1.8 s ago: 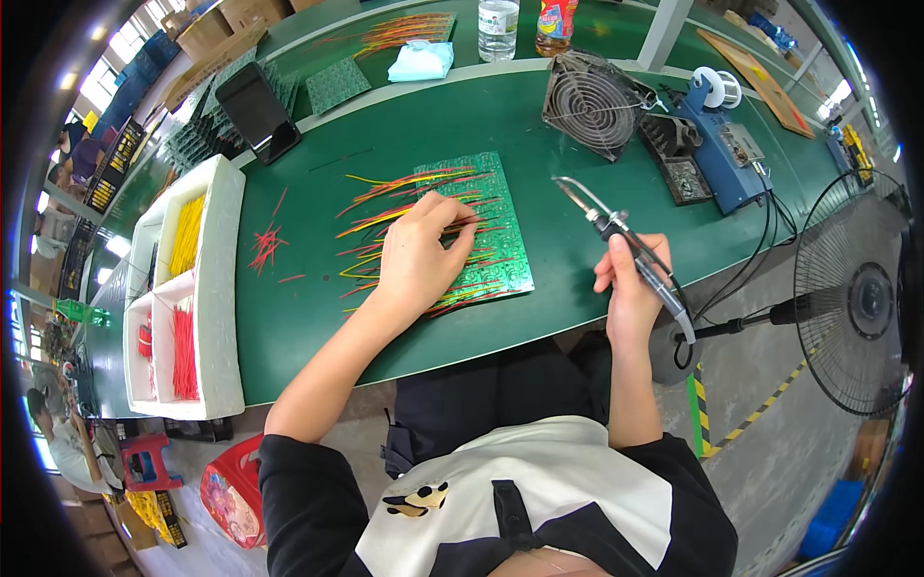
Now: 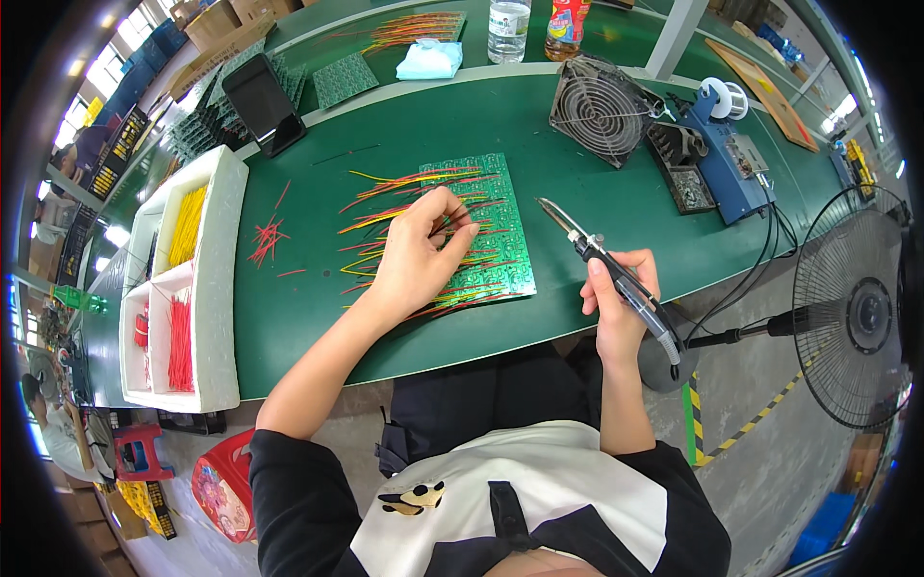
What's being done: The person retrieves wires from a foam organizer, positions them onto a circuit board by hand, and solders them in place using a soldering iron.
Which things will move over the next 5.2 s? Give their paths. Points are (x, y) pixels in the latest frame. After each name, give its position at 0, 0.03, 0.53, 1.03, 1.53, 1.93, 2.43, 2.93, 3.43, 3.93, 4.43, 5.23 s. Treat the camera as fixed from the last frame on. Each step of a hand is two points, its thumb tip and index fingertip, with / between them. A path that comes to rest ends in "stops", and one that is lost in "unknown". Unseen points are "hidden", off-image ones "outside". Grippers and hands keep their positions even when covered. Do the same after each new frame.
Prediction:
soldering iron with solder feed tube: (606, 265) (607, 265) (606, 265) (605, 267) (600, 269) (597, 276) (592, 277) (598, 274) (647, 234) (655, 235) (657, 234) (604, 273)
green circuit board with attached wires: (479, 231) (479, 231) (479, 231) (479, 231) (479, 231) (479, 231) (479, 231) (479, 231) (479, 231) (475, 220) (465, 209) (465, 209)
bunch of thin black wires: (458, 218) (458, 218) (452, 218) (459, 222) (480, 231) (482, 231) (482, 231) hidden hidden hidden (473, 232) (484, 246)
left hand: (472, 229)/(459, 226) (471, 227)/(459, 225) (463, 220)/(457, 218) (463, 230)/(460, 225) (478, 234)/(482, 226) stops
right hand: (593, 261)/(608, 261) (593, 261)/(608, 261) (593, 263)/(608, 261) (592, 264)/(607, 261) (586, 267)/(602, 267) (582, 271)/(597, 274) (577, 274)/(593, 275) (587, 273)/(601, 274) (636, 226)/(648, 232) (644, 226)/(657, 231) (646, 226)/(659, 227) (594, 272)/(604, 273)

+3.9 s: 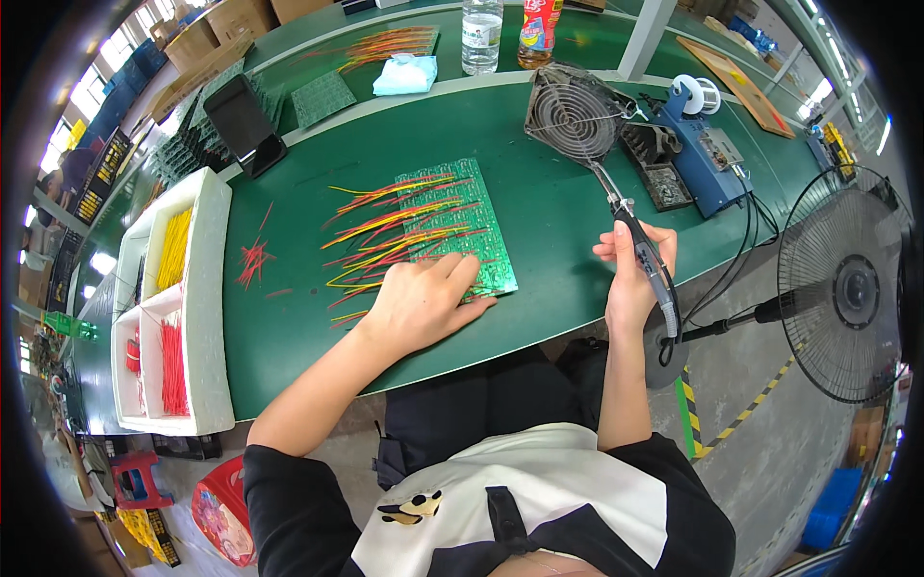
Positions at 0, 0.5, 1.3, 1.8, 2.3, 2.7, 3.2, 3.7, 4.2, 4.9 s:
soldering iron with solder feed tube: (634, 232) (635, 231) (585, 273) (574, 281) (579, 280) (623, 246) (642, 243) (640, 239) (623, 258) (578, 294)
green circuit board with attached wires: (456, 231) (445, 220) (445, 220) (445, 220) (445, 220) (445, 220) (444, 219) (438, 200) stops
bunch of thin black wires: hidden (454, 242) (466, 255) stops
left hand: (485, 302)/(459, 285) (449, 252)/(443, 244) (455, 258)/(458, 252) unknown
right hand: (622, 225)/(635, 229) (624, 225)/(637, 225) (575, 273)/(586, 273) (566, 283)/(577, 281) (568, 282)/(579, 280) (616, 246)/(628, 246) (629, 239)/(640, 238) (628, 235)/(640, 233) (613, 256)/(624, 252) (569, 294)/(582, 291)

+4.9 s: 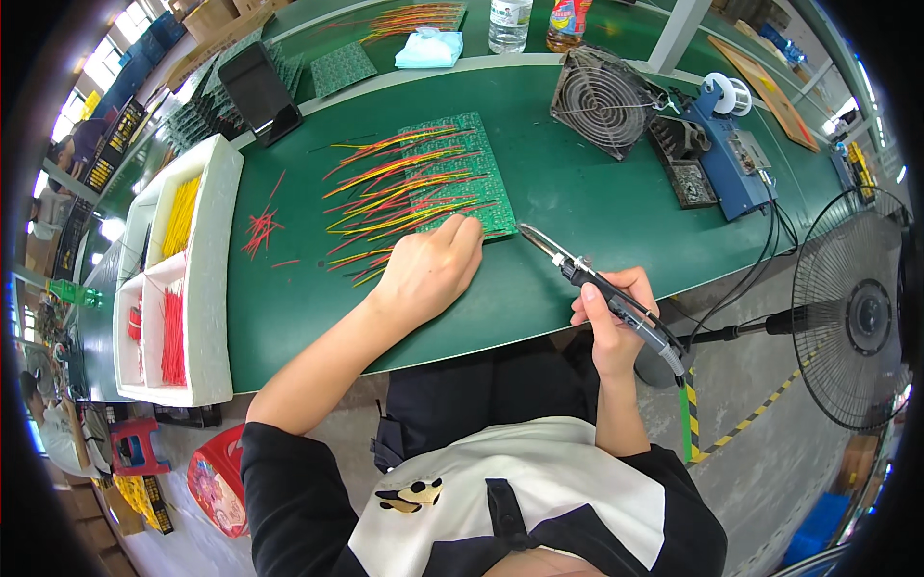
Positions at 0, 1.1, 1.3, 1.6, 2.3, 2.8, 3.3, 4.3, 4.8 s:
soldering iron with solder feed tube: (596, 286) (671, 230) (686, 239) (674, 223) (677, 223) (683, 226) (682, 225) (672, 233) (668, 235)
small bunch of yellow wires: hidden hidden hidden hidden (162, 185) (149, 187) (147, 189) (320, 117) (458, 158)
left hand: (474, 243)/(466, 242) (474, 237)/(457, 224) (333, 237)/(299, 216) (165, 228)/(162, 226) (163, 192)/(166, 189) (154, 193)/(159, 191) (157, 192)/(163, 193) (296, 120)/(293, 114) (437, 166)/(433, 157)
right hand: (587, 285)/(600, 283) (665, 229)/(667, 230) (682, 230)/(681, 236) (671, 218)/(669, 223) (676, 218)/(672, 224) (679, 222)/(676, 226) (679, 222)/(676, 226) (665, 225)/(669, 228) (658, 227)/(664, 227)

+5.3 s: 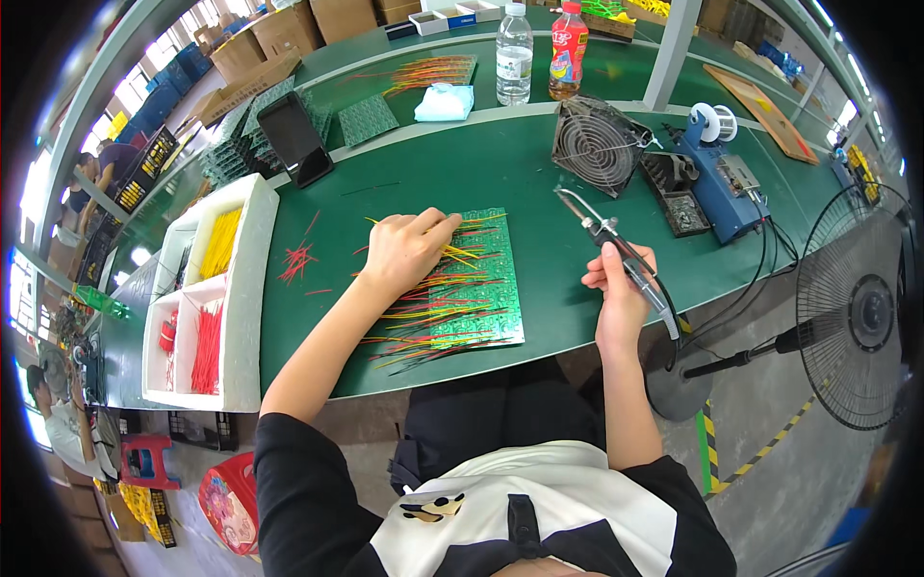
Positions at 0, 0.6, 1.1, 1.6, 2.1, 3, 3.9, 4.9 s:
soldering iron with solder feed tube: (618, 250) (587, 260) (580, 261) (576, 261) (586, 259) (618, 253) (652, 260) (582, 292)
left hand: (441, 229)/(454, 220) (437, 236)/(450, 223) (438, 237)/(451, 223) (434, 238)/(451, 225) (431, 239)/(452, 223) (433, 233)/(449, 216) (464, 257)/(459, 254) (461, 255)/(461, 246)
right hand: (613, 245)/(617, 247) (578, 259)/(587, 259) (571, 262)/(580, 259) (566, 262)/(576, 259) (574, 259)/(582, 256) (609, 251)/(614, 252) (642, 255)/(649, 255) (573, 294)/(584, 287)

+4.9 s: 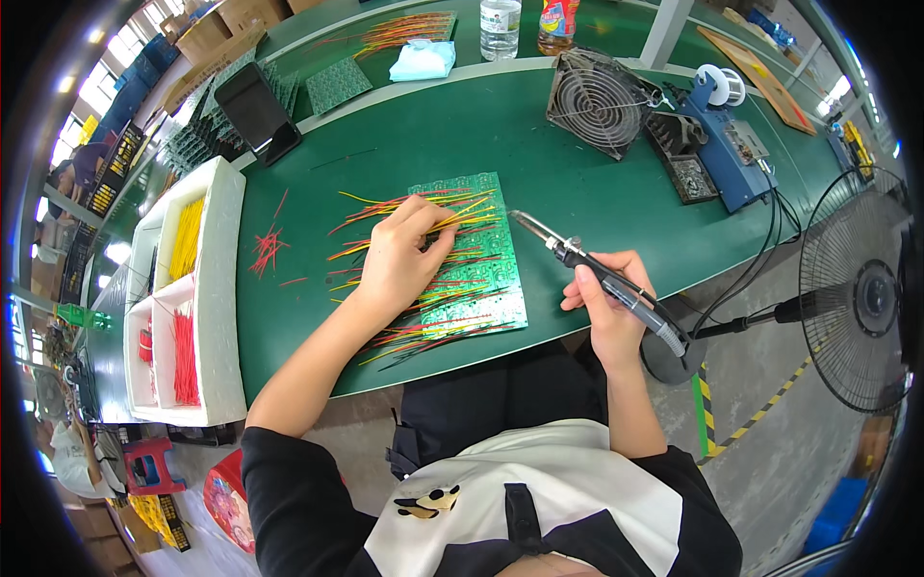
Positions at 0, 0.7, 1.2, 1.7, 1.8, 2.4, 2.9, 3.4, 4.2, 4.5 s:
soldering iron with solder feed tube: (592, 268) (591, 271) (625, 257) (674, 238) (673, 237) (670, 230) (675, 231) hidden hidden (609, 250)
small bunch of yellow wires: (461, 218) (464, 218) (464, 218) (529, 275) (538, 302) (524, 250) (447, 192) (460, 228) (474, 223) (474, 222)
left hand: (452, 228)/(452, 218) (454, 229)/(452, 220) (454, 229)/(453, 220) (470, 278)/(473, 270) (478, 293)/(482, 283) (492, 258)/(493, 248) (443, 209)/(438, 208) (456, 239)/(451, 233) (451, 232)/(456, 225) (450, 231)/(454, 224)
right hand: (582, 270)/(593, 262) (578, 273)/(589, 266) (619, 257)/(624, 256) (671, 234)/(672, 239) (671, 231)/(672, 237) stops

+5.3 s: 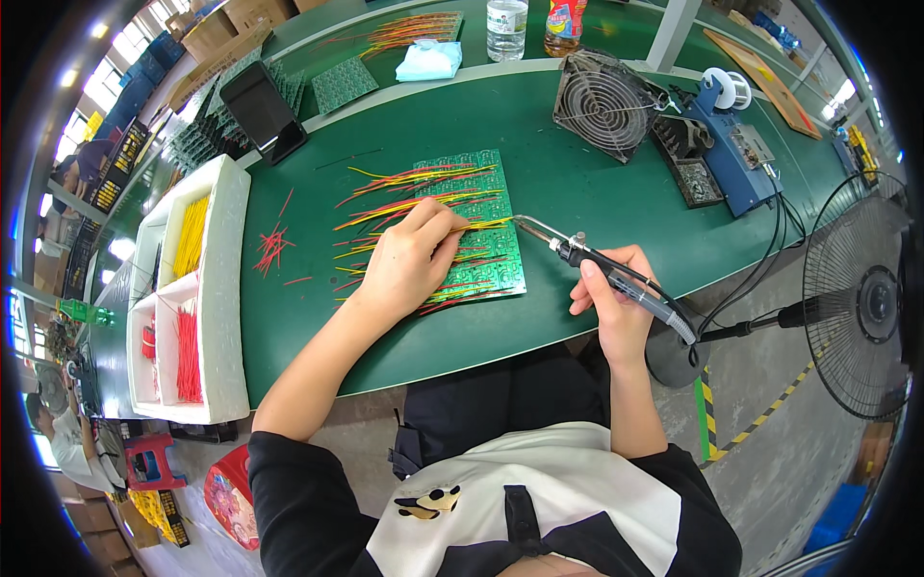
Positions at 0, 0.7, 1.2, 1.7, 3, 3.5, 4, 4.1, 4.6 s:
soldering iron with solder feed tube: (598, 265) (652, 241) (663, 245) hidden (600, 279) (599, 279) (660, 241) (662, 245) (653, 245)
green circuit board with attached wires: (469, 226) (469, 226) (467, 225) (467, 205) (467, 205) (467, 205) (467, 205) (467, 205) (465, 186)
small bunch of yellow wires: (479, 225) (471, 222) (536, 291) (511, 235) (487, 230) (488, 230) (484, 229) (483, 234) (521, 264)
left hand: (453, 235)/(460, 227) (448, 231)/(451, 223) (488, 285)/(493, 283) (485, 248)/(488, 239) (463, 241)/(463, 234) (464, 240)/(465, 235) (458, 234)/(461, 229) (453, 233)/(463, 222) (482, 273)/(515, 245)
right hand: (586, 266)/(595, 261) (641, 239)/(649, 237) (650, 238)/(658, 238) unknown

